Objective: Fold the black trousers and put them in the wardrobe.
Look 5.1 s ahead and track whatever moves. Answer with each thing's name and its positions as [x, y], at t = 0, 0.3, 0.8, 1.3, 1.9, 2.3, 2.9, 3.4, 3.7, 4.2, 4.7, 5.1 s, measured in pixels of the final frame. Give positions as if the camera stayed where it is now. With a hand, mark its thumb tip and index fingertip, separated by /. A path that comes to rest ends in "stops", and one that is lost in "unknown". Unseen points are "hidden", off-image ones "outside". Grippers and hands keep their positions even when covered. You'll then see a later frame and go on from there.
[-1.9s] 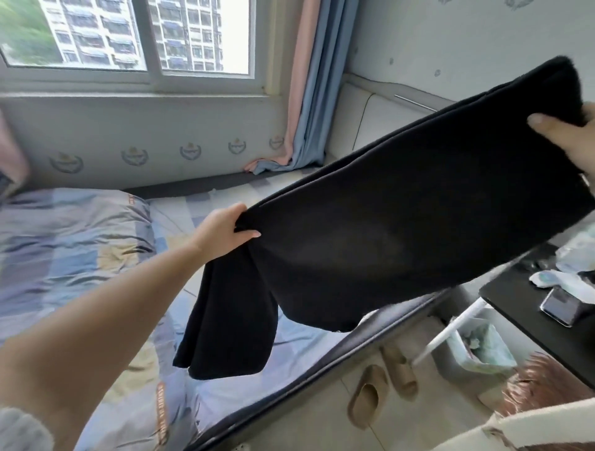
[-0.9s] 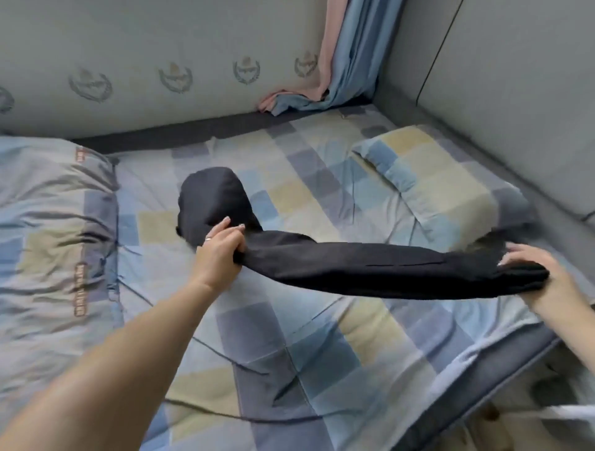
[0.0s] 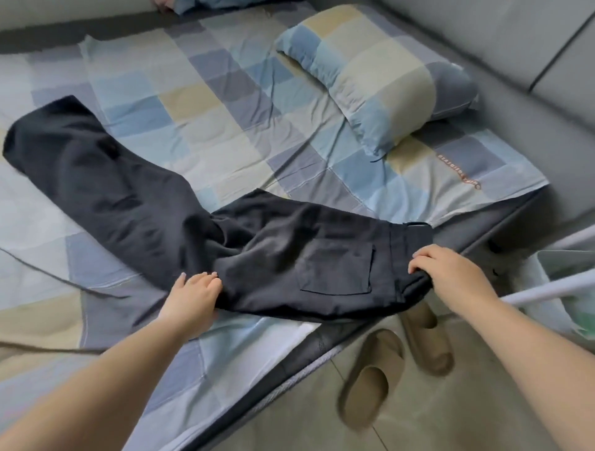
black trousers: [232, 246] [235, 252] [284, 239] [284, 239] [163, 213] [173, 215] [126, 235] [128, 249] [120, 254] [99, 254] [129, 252] [123, 239]
left hand: [211, 305]/[217, 285] [226, 312]/[229, 290] [171, 256]/[171, 252] [67, 192]/[68, 192] [44, 144]/[59, 150] [52, 151]/[55, 152] outside outside outside outside outside outside
right hand: [433, 276]/[412, 272] [434, 296]/[410, 289] [285, 287]/[278, 268] [126, 269]/[134, 229] [129, 244]/[125, 218] [140, 251]/[134, 223] [129, 312]/[115, 275] [77, 250]/[97, 243] [115, 217]/[120, 198] [88, 225]/[103, 199] [138, 236]/[168, 213] [82, 265]/[103, 240]

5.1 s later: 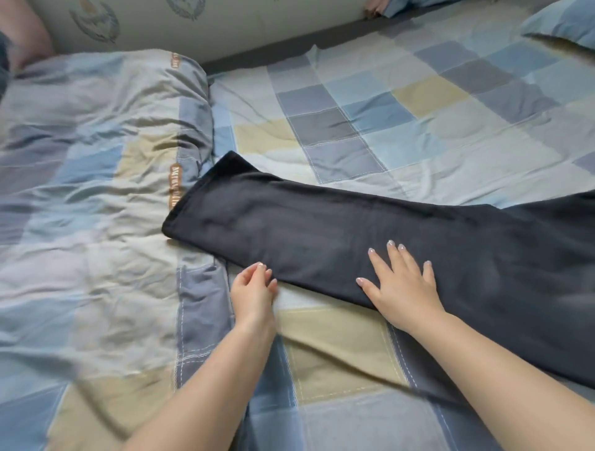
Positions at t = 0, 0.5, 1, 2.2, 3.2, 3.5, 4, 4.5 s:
black trousers: [409, 246] [466, 278] outside outside outside outside outside outside
left hand: [263, 267]/[263, 263] [246, 234]/[231, 224] outside outside outside outside outside/[562, 246] [575, 283]/[548, 284]
right hand: [360, 273]/[372, 245] [385, 311]/[392, 266] outside outside outside outside outside outside

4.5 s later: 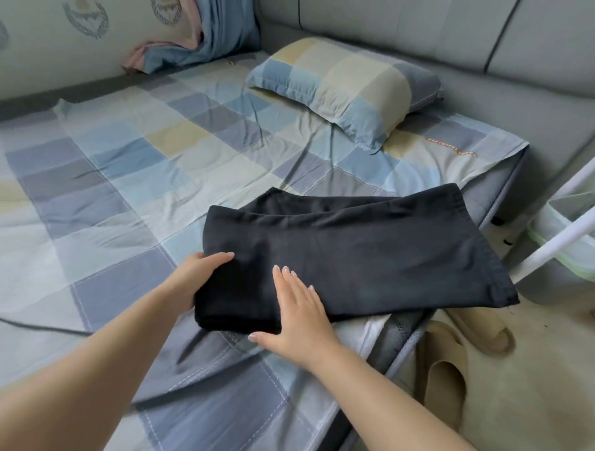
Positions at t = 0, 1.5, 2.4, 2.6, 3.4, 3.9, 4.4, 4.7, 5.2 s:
black trousers: [344, 256] [452, 242] [427, 237] [423, 236] [486, 257] hidden hidden hidden hidden
left hand: [236, 253]/[232, 260] [401, 244]/[389, 216] [386, 251]/[370, 223] [374, 247]/[354, 214] [401, 255]/[389, 242] unknown
right hand: [249, 329]/[277, 261] [470, 241]/[491, 220] [411, 232]/[423, 207] [427, 226]/[465, 207] [496, 286]/[486, 291] unknown

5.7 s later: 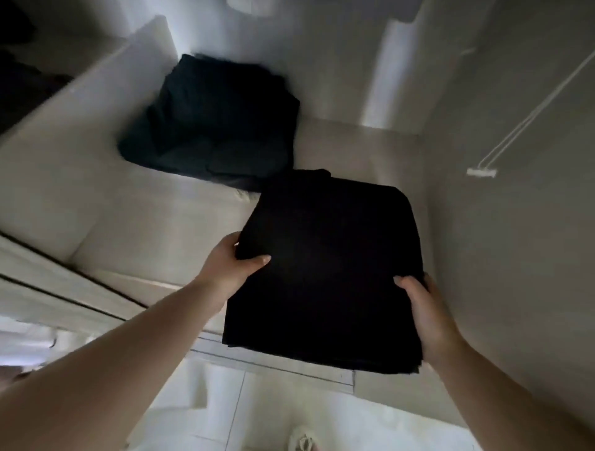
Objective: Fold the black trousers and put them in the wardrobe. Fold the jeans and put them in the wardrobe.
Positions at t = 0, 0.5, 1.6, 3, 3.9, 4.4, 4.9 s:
black trousers: [330, 270] [352, 212] [372, 155] [330, 172] stops
left hand: [269, 257]/[256, 238] [304, 206]/[292, 181] [354, 204]/[353, 171] [24, 246]/[52, 212] unknown
right hand: [390, 277]/[391, 269] [406, 205]/[407, 210] [366, 191]/[372, 171] [156, 229]/[179, 187] unknown

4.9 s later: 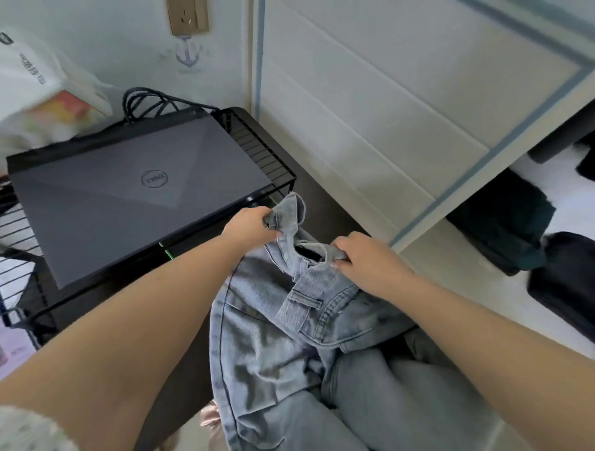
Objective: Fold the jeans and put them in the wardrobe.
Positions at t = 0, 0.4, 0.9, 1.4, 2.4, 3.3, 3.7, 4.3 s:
light blue jeans: [325, 353] [347, 329] outside hidden hidden hidden hidden hidden
left hand: [280, 231]/[270, 224] [311, 174]/[295, 169] unknown
right hand: [331, 257]/[340, 257] [485, 239]/[474, 234] unknown

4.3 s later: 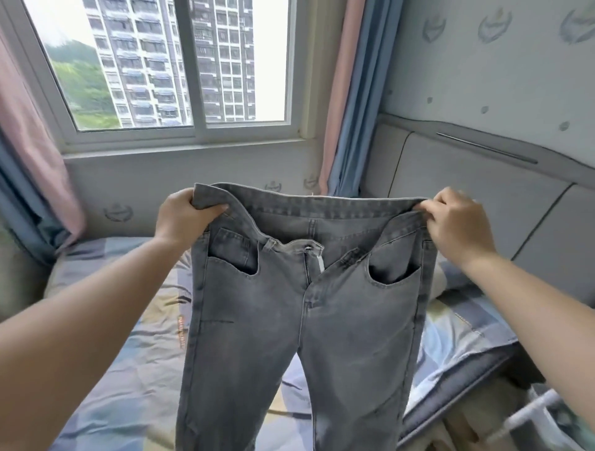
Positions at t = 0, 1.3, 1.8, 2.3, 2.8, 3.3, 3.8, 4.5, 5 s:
light blue jeans: [302, 325] [290, 329] [290, 329] [287, 330] [290, 337] [287, 362] [290, 398] [312, 442] outside
left hand: [227, 204]/[219, 203] [266, 278]/[253, 264] [283, 302]/[286, 300] [275, 291]/[269, 289] [281, 316]/[278, 308] [252, 366]/[249, 358] [244, 412]/[229, 389] outside outside
right hand: [432, 215]/[423, 209] [310, 280]/[313, 269] [299, 329]/[303, 314] [299, 327]/[303, 313] [298, 335]/[301, 324] [273, 406]/[277, 403] [300, 436]/[300, 437] outside outside

